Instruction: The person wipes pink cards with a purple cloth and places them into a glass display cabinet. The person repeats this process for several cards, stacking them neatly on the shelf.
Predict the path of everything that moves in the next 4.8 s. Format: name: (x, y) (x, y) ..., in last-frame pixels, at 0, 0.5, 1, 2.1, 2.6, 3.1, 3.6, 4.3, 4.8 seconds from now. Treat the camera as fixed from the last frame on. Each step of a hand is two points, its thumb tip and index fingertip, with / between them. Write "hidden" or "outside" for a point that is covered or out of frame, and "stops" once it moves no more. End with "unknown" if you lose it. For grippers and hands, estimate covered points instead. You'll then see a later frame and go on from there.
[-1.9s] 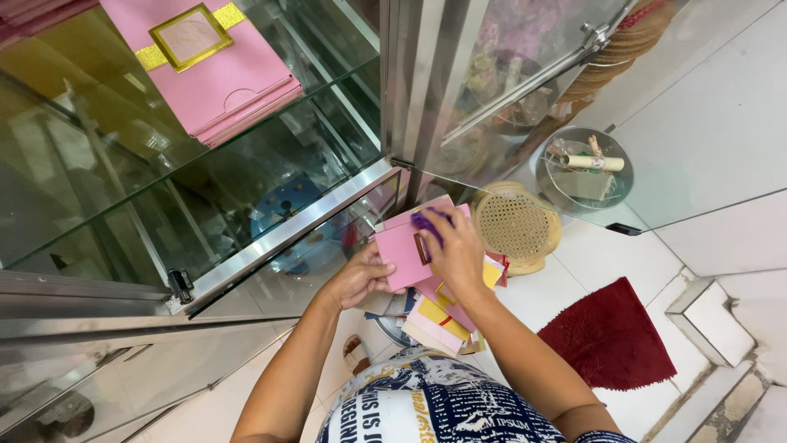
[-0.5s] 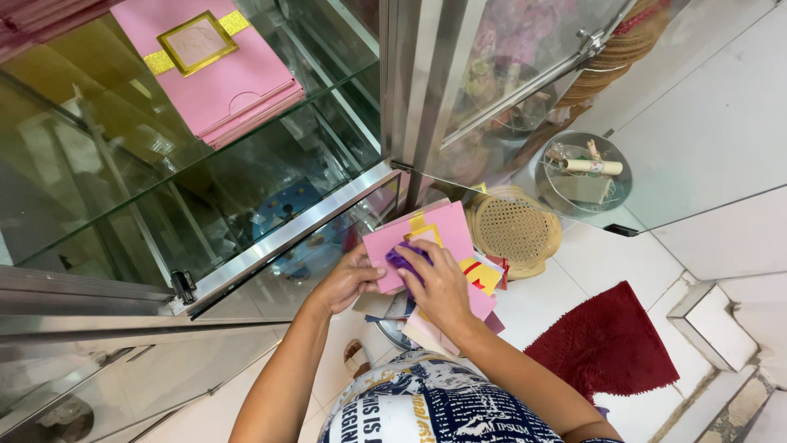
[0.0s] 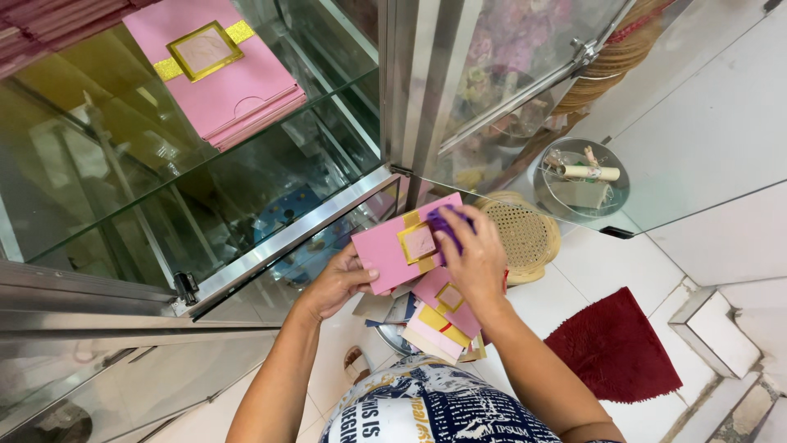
purple cloth: (448, 226) (462, 211) (434, 225) (444, 273) (449, 247) (428, 188) (337, 70) (304, 40) (306, 50)
pink card with gold band: (413, 242) (412, 249) (417, 237) (414, 206) (389, 181) (335, 141) (205, 28) (202, 33) (208, 45)
left hand: (383, 274)/(382, 244) (376, 281)/(376, 248) (384, 269)/(383, 238) (375, 260)/(365, 223) (347, 260)/(332, 200) (307, 209)/(278, 183) (187, 59)/(110, 12) (208, 45)/(136, 35) (165, 40)/(130, 39)
right hand: (440, 233)/(442, 211) (454, 215)/(456, 194) (427, 234)/(425, 213) (452, 254)/(444, 231) (448, 217)/(435, 191) (412, 150)/(394, 119) (294, 10)/outside (234, 11)/outside (243, 16)/(247, 2)

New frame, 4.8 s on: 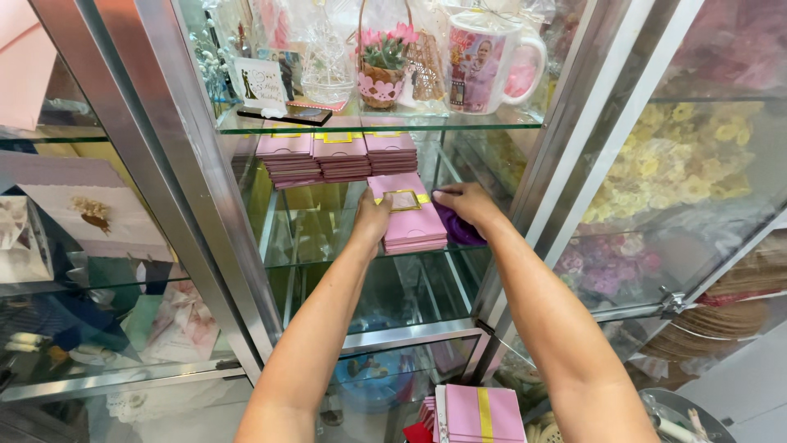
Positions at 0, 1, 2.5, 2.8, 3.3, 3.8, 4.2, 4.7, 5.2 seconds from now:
purple cloth: (456, 223) (451, 222) (525, 435) outside outside outside outside outside (504, 416)
pink card with gold band: (483, 413) (483, 413) (483, 413) (483, 413) (487, 407) (486, 411) (483, 437) (480, 422) (487, 424)
left hand: (390, 196)/(370, 190) (389, 202)/(369, 188) (460, 397)/(477, 389) (464, 425)/(485, 407) (466, 441)/(485, 399) outside/(479, 413) (470, 419)/(469, 422) (463, 394)/(465, 397) (466, 391)/(473, 397)
right hand: (432, 197)/(434, 192) (419, 202)/(422, 194) (511, 414)/(511, 406) (516, 441)/(523, 441) outside outside outside/(526, 441) (514, 442)/(525, 439) (496, 417)/(504, 403)

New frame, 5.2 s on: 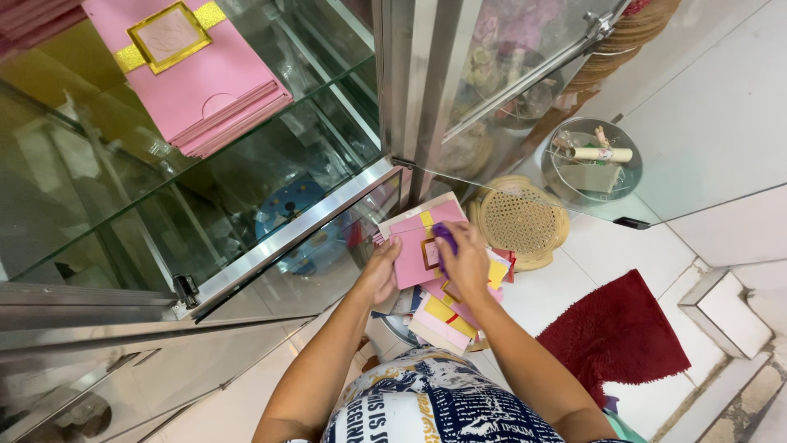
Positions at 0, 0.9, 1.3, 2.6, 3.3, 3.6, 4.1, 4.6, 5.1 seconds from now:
purple cloth: (444, 237) (430, 225) (418, 234) (443, 221) (455, 228) (418, 238) (431, 196) (383, 224) (440, 176)
pink card with gold band: (430, 252) (428, 248) (431, 244) (424, 238) (411, 233) (416, 229) (414, 235) (426, 229) (415, 230)
left hand: (401, 235)/(410, 233) (391, 233)/(402, 232) (385, 234)/(398, 234) (370, 231)/(387, 227) (349, 231)/(367, 223) (357, 225)/(376, 217) (357, 226)/(376, 220) (367, 219)/(383, 215) (354, 225)/(372, 215)
right hand: (437, 242)/(441, 225) (425, 234)/(428, 216) (414, 240)/(415, 223) (436, 234)/(441, 211) (447, 233)/(453, 207) (412, 255)/(413, 229) (424, 206)/(428, 182) (380, 237)/(379, 212) (435, 189)/(440, 165)

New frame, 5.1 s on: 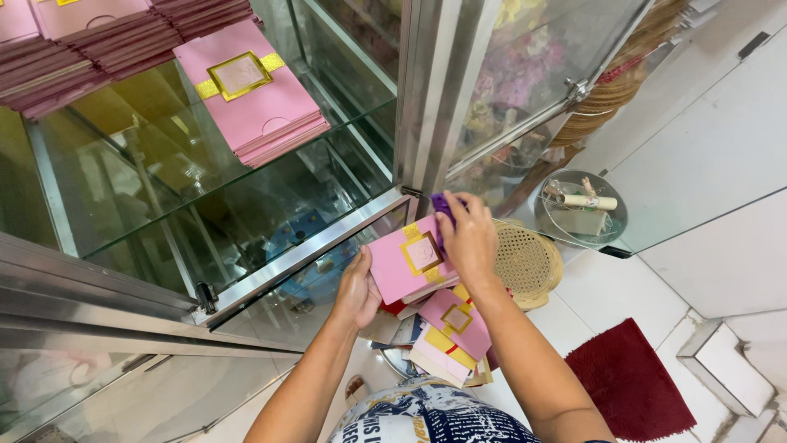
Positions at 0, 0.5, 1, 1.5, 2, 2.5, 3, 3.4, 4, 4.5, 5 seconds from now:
purple cloth: (444, 206) (386, 265) (452, 264) (461, 283) (449, 221) (330, 40) (297, 41) (290, 43) (299, 56) (294, 49) (318, 66)
pink card with gold band: (421, 255) (426, 250) (415, 239) (429, 233) (382, 215) (256, 50) (243, 59) (244, 73) stops
left hand: (365, 248)/(382, 241) (369, 245)/(383, 243) (354, 240)/(371, 233) (374, 249)/(380, 243) (360, 229)/(329, 166) (238, 57)/(151, 10) (214, 71)/(166, 43) (214, 84)/(189, 63) (194, 52)/(186, 50) (207, 63)/(170, 51) (208, 60)/(183, 55)
right hand: (440, 217)/(444, 196) (385, 280)/(383, 255) (445, 259)/(454, 235) (465, 248)/(468, 238) (426, 191)/(425, 160) outside (265, 6)/outside (264, 23)/outside (270, 13)/(277, 6) (265, 29)/(274, 13) (285, 35)/(292, 8)

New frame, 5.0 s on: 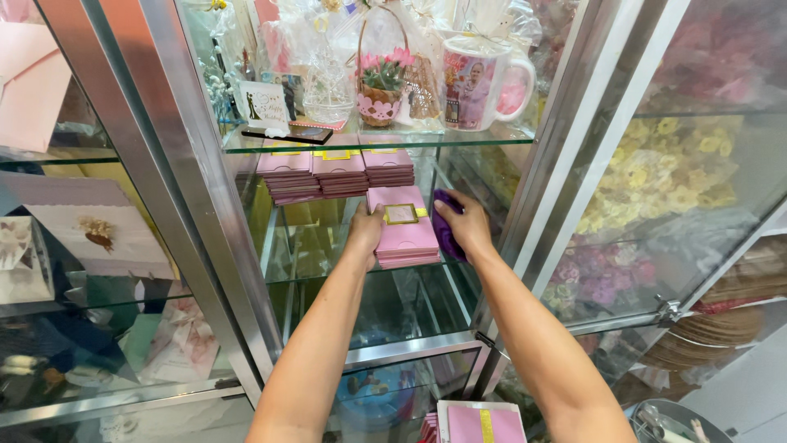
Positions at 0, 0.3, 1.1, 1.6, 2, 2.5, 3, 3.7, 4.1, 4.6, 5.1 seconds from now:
purple cloth: (446, 224) (466, 271) (486, 255) (525, 277) (509, 262) (503, 223) (496, 219) (460, 228) (455, 217) (442, 202) (436, 203)
pink card with gold band: (402, 218) (402, 218) (446, 218) (446, 208) (445, 201) (442, 177) (439, 173) (444, 175) (443, 171) (436, 161) (437, 157)
stack of pink cards: (403, 230) (403, 230) (444, 229) (445, 220) (444, 212) (441, 187) (438, 182) (444, 184) (443, 179) (436, 168) (436, 165)
left hand: (389, 204)/(374, 198) (390, 210)/(374, 203) (438, 212)/(431, 199) (436, 201)/(427, 191) (436, 196)/(430, 186) (438, 192)/(425, 182) (440, 192)/(421, 181) (439, 213)/(448, 209) (439, 212)/(439, 207) (438, 199)/(438, 187) (436, 199)/(430, 188)
right hand: (434, 203)/(443, 191) (437, 258)/(447, 223) (468, 273)/(469, 242) (476, 244)/(471, 231) (469, 227)/(467, 220) (463, 189)/(468, 195) (461, 185)/(457, 181) (454, 198)/(466, 203) (457, 194)/(459, 197) (449, 185)/(449, 185) (451, 186)/(445, 180)

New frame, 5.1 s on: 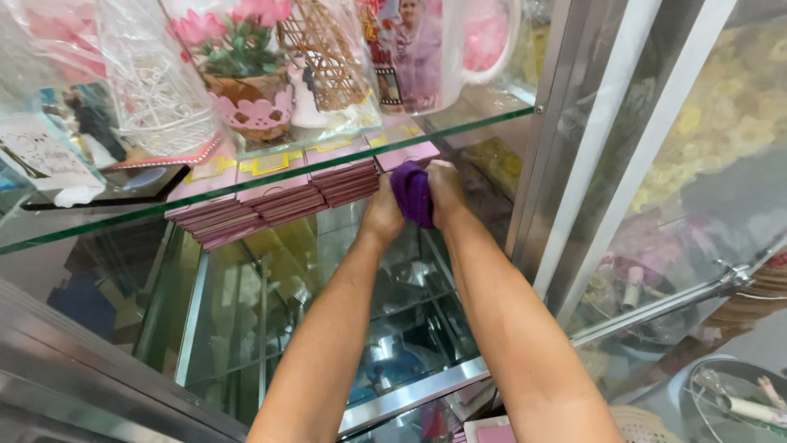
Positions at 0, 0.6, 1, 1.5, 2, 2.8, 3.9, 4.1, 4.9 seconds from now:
purple cloth: (413, 194) (419, 203) (421, 236) (523, 429) outside outside outside outside outside
left hand: (408, 199)/(398, 183) (406, 203)/(399, 174) (414, 210)/(407, 188) (474, 391)/(501, 364) outside/(497, 441) outside outside outside outside
right hand: (428, 170)/(420, 163) (425, 156)/(438, 164) (433, 190)/(435, 181) (536, 404)/(505, 360) outside outside outside outside outside

